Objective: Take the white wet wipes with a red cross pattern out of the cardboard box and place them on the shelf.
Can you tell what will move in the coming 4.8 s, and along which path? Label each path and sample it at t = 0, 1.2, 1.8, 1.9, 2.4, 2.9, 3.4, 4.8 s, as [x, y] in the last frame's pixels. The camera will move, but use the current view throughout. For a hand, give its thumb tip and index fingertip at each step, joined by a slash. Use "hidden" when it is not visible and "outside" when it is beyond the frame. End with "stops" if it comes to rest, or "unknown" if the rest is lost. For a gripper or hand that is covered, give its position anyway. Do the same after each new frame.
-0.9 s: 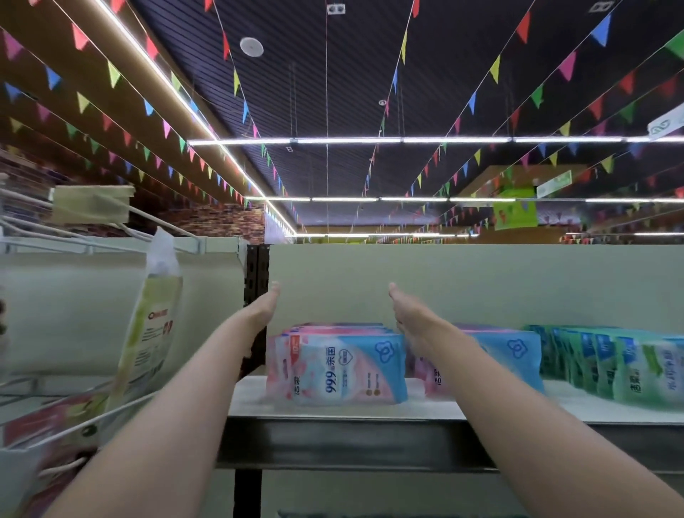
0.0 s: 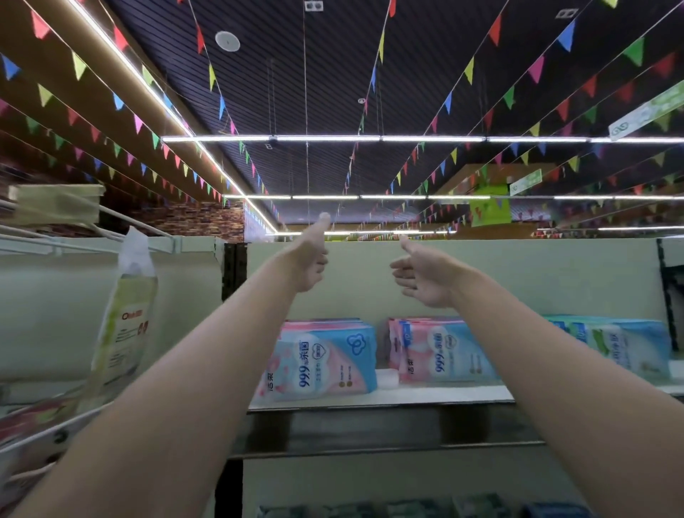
row of pink and blue wet wipe packs: [444, 350] [444, 351] [438, 351] [440, 351] [441, 352] [448, 351] [454, 352] [458, 350]
left hand: [330, 216]/[321, 251] [387, 293]/[373, 318] [382, 279]/[366, 310] [384, 277]/[372, 301] [396, 288]/[379, 296] [429, 289]/[416, 287] [455, 338]/[429, 326] [529, 286]/[501, 327]
right hand: [398, 241]/[390, 269] [484, 293]/[469, 323] [476, 288]/[463, 318] [475, 284]/[470, 310] [459, 291]/[456, 324] [459, 277]/[445, 291] [471, 350]/[451, 310] [624, 293]/[603, 318]

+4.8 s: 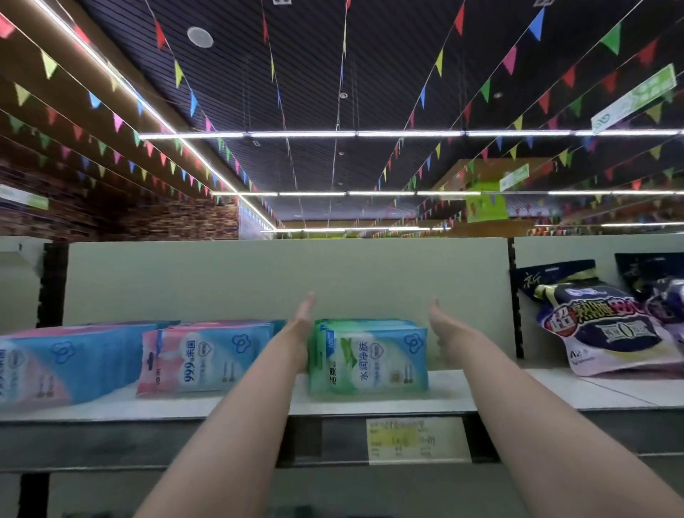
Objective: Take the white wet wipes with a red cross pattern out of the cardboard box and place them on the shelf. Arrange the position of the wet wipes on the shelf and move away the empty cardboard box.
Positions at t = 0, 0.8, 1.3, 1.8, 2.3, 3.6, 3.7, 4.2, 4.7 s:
left hand: [320, 289]/[318, 331] [331, 291]/[310, 301] outside unknown
right hand: [424, 296]/[421, 322] [383, 299]/[392, 286] outside unknown

